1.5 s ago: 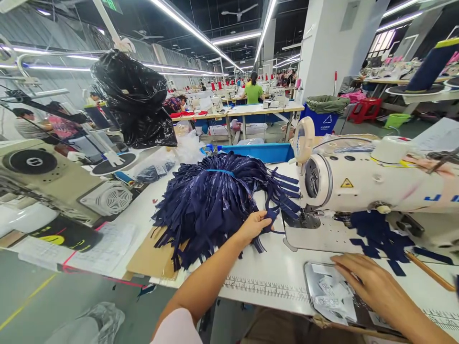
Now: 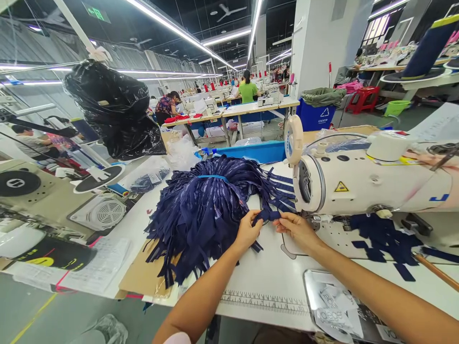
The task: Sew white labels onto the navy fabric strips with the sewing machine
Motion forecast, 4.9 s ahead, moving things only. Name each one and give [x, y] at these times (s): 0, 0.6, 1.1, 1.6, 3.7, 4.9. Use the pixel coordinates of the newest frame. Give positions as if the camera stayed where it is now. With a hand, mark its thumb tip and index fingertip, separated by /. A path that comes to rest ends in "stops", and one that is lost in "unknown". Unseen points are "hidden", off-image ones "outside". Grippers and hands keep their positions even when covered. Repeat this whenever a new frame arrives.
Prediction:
left hand: [262, 221]/[263, 215] [262, 221]/[264, 219] [262, 221]/[263, 222] [267, 219]/[264, 223] [281, 224]/[275, 225] [271, 223]/[270, 224]
right hand: [278, 219]/[275, 218] [271, 225]/[267, 225] [272, 226]/[270, 227] [290, 247]/[283, 243] outside [389, 253]/[368, 240]

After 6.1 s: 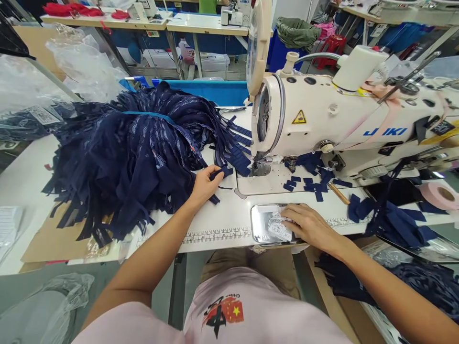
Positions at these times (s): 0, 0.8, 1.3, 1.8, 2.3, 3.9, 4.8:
right hand: [285, 220]/[280, 221] [277, 221]/[270, 212] [306, 184]/[297, 179] [290, 171]/[283, 168] [311, 170]/[301, 164] [318, 182]/[309, 179] unknown

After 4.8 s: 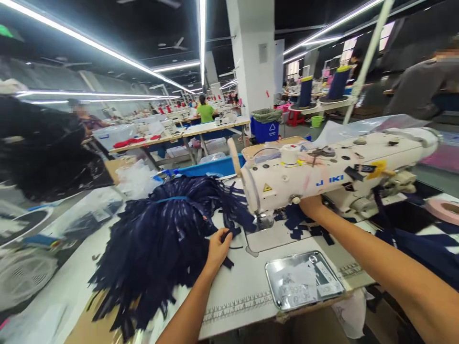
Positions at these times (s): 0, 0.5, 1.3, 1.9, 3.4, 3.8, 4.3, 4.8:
navy fabric strip: [230, 233] [230, 236] [228, 240] [225, 235] [226, 265] [220, 282] [218, 279] [213, 257]
left hand: [233, 233]/[233, 236] [230, 237]/[232, 241] [225, 244]/[228, 247] [222, 238]/[223, 243] [229, 270]/[229, 262] [223, 293]/[219, 274] [216, 289]/[217, 272] [213, 257]/[219, 247]

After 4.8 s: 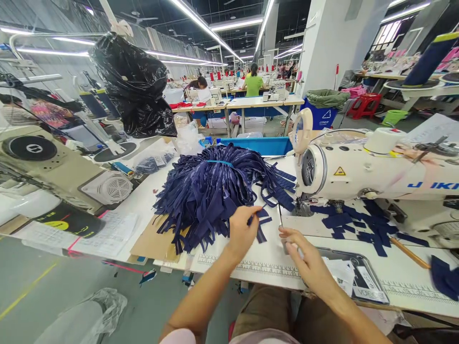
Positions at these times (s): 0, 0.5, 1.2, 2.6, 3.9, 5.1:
navy fabric strip: [257, 216] [271, 212] [263, 218] [264, 217] [264, 218] [270, 213]
left hand: [257, 216]/[264, 210] [270, 219]/[269, 221] [258, 227]/[261, 225] [259, 226]/[262, 224] [259, 228]/[262, 226] [267, 215]/[268, 216]
right hand: [288, 246]/[283, 250] [257, 264]/[254, 268] [272, 223]/[268, 225] [267, 217]/[261, 212] [271, 222]/[263, 217] [315, 227]/[311, 223]

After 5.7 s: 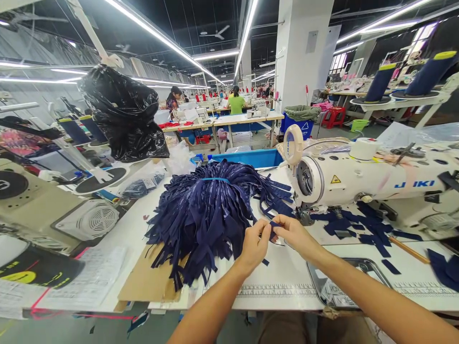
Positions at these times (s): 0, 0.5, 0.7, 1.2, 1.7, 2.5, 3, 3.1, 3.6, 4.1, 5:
navy fabric strip: [273, 227] [273, 229] [273, 230] [273, 229] [275, 230] [271, 234] [262, 223] [261, 222] [265, 223] [264, 220] [259, 222]
left hand: [270, 226]/[272, 237] [270, 226]/[273, 237] [271, 227]/[274, 239] [271, 225]/[272, 235] [273, 228]/[274, 238] [269, 237]/[273, 241] [262, 220]/[264, 223] [262, 219]/[264, 223] [262, 222]/[264, 225] [260, 220]/[261, 224] [258, 219]/[257, 225]
right hand: [273, 229]/[274, 230] [279, 233]/[275, 234] [277, 232]/[276, 234] [279, 226]/[274, 231] [280, 227]/[283, 234] [272, 231]/[281, 240] [272, 244]/[275, 253] [275, 232]/[276, 239] [271, 224]/[272, 228] [269, 222]/[269, 228] [274, 227]/[274, 224]

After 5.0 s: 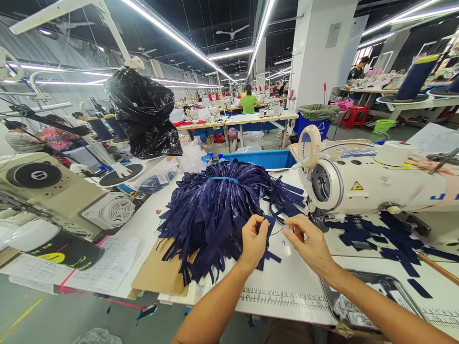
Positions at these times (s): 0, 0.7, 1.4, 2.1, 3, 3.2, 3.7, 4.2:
left hand: [267, 221]/[267, 227] [275, 227]/[274, 235] [264, 220]/[264, 226] [267, 222]/[268, 226] [266, 220]/[266, 224] [261, 216]/[262, 222] [267, 220]/[267, 223] [266, 218]/[267, 223]
right hand: [285, 231]/[284, 228] [283, 237]/[280, 243] [281, 223]/[279, 228] [275, 238]/[276, 250] [270, 239]/[270, 249] [269, 253]/[268, 263] [273, 221]/[272, 228] [283, 241]/[281, 249]

